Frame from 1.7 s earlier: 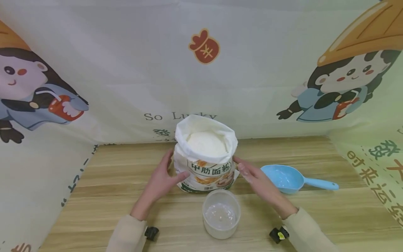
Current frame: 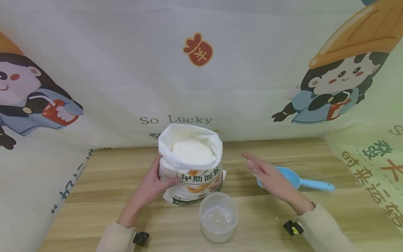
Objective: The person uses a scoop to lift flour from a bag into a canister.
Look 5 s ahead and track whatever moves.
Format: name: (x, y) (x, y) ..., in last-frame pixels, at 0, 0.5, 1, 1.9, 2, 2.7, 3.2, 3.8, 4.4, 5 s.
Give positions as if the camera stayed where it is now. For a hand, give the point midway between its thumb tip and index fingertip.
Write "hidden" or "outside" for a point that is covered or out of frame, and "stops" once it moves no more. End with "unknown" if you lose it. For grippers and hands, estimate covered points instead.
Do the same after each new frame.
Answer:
blue plastic scoop: (290, 179) (290, 179) (284, 182) (283, 181) (283, 173) (250, 143) (220, 146) (207, 150) (199, 151) (197, 151)
right hand: (237, 155) (281, 162) (291, 178) (293, 180) (294, 176) (265, 146) (236, 141) (224, 142) (209, 149) (206, 150)

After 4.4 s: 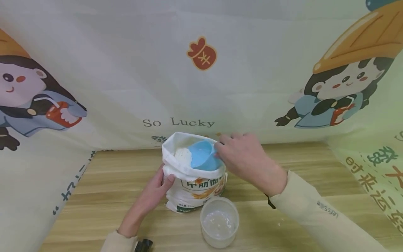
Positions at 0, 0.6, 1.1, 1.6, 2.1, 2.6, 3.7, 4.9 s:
blue plastic scoop: (202, 155) (199, 155) (199, 155) (201, 151) (203, 151) (207, 147) (229, 147) (256, 175)
right hand: (211, 152) (208, 153) (209, 153) (215, 151) (217, 152) (223, 149) (244, 152) (269, 175)

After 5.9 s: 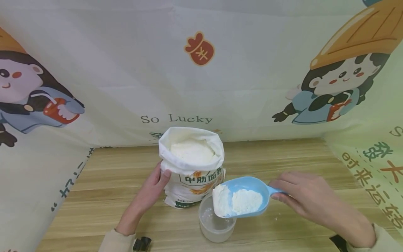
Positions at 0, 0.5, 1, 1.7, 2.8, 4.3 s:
blue plastic scoop: (246, 197) (242, 200) (239, 200) (234, 200) (239, 192) (251, 167)
clear plastic canister: (217, 218) (217, 218) (217, 218) (217, 218) (230, 210) (231, 206)
right hand: (260, 188) (255, 188) (249, 185) (246, 182) (250, 174) (268, 162)

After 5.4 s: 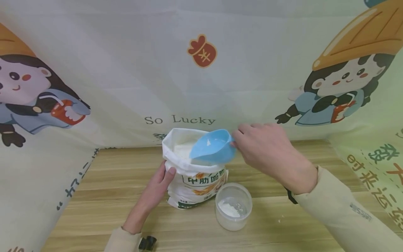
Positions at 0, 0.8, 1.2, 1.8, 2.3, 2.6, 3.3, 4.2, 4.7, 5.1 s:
blue plastic scoop: (215, 148) (212, 152) (208, 152) (206, 152) (204, 152) (203, 152) (199, 150) (197, 148) (202, 148) (205, 146)
right hand: (230, 144) (230, 145) (224, 147) (221, 148) (216, 148) (211, 149) (209, 149) (211, 149) (216, 149) (221, 148)

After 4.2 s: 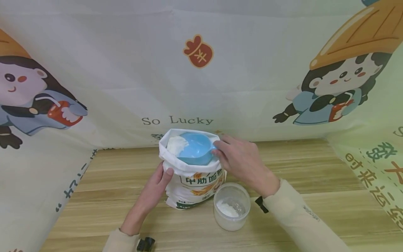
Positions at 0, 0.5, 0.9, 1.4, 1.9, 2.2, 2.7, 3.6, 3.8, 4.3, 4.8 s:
blue plastic scoop: (195, 148) (199, 148) (202, 146) (209, 143) (215, 143) (219, 143) (229, 143) (258, 158) (259, 166) (263, 184) (260, 191)
right hand: (208, 149) (213, 149) (219, 148) (225, 146) (231, 146) (234, 146) (245, 147) (270, 161) (272, 167) (275, 180) (272, 185)

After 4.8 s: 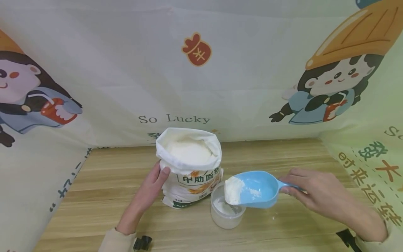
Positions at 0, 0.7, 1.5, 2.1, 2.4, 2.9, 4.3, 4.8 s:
blue plastic scoop: (256, 189) (253, 189) (249, 191) (248, 190) (248, 189) (244, 191) (246, 189) (253, 186)
right hand: (268, 183) (263, 183) (259, 181) (258, 181) (257, 181) (253, 181) (256, 181) (266, 182)

